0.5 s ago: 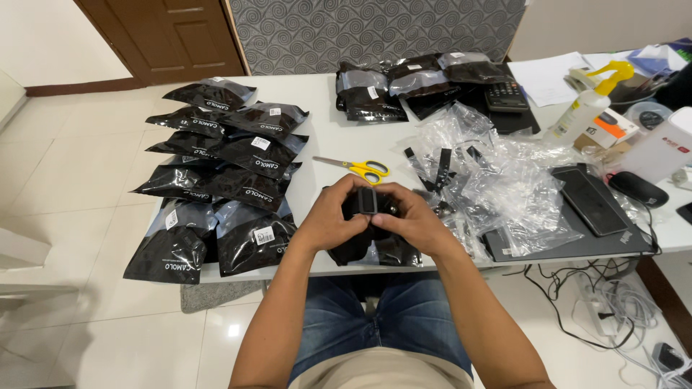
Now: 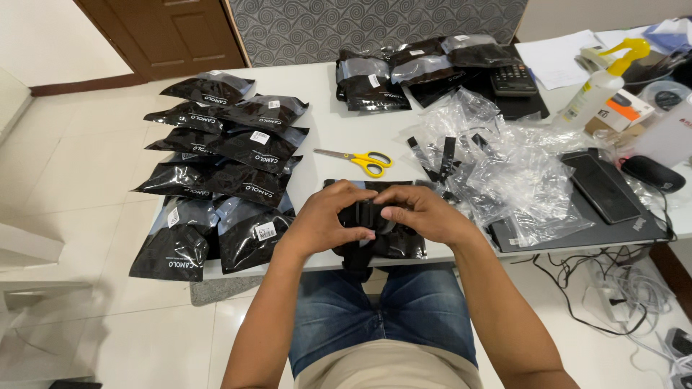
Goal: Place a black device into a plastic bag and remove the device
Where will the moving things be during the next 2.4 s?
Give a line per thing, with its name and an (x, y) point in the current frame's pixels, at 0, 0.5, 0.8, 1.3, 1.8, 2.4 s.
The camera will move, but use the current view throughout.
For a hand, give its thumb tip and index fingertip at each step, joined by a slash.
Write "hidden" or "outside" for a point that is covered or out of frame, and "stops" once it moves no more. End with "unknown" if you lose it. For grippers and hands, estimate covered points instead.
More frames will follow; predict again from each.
black device with strap: (367, 217) (370, 204) (378, 203) (375, 200) (386, 218) (387, 230)
left hand: (373, 233)/(376, 193) (374, 217)/(378, 183) (374, 211)/(379, 180) (353, 200)/(363, 185) (393, 239)/(389, 189) (387, 247)/(385, 209)
right hand: (381, 212)/(373, 206) (382, 211)/(380, 197) (384, 212)/(382, 202) (401, 212)/(395, 207) (395, 205)/(389, 209) (391, 224)/(393, 232)

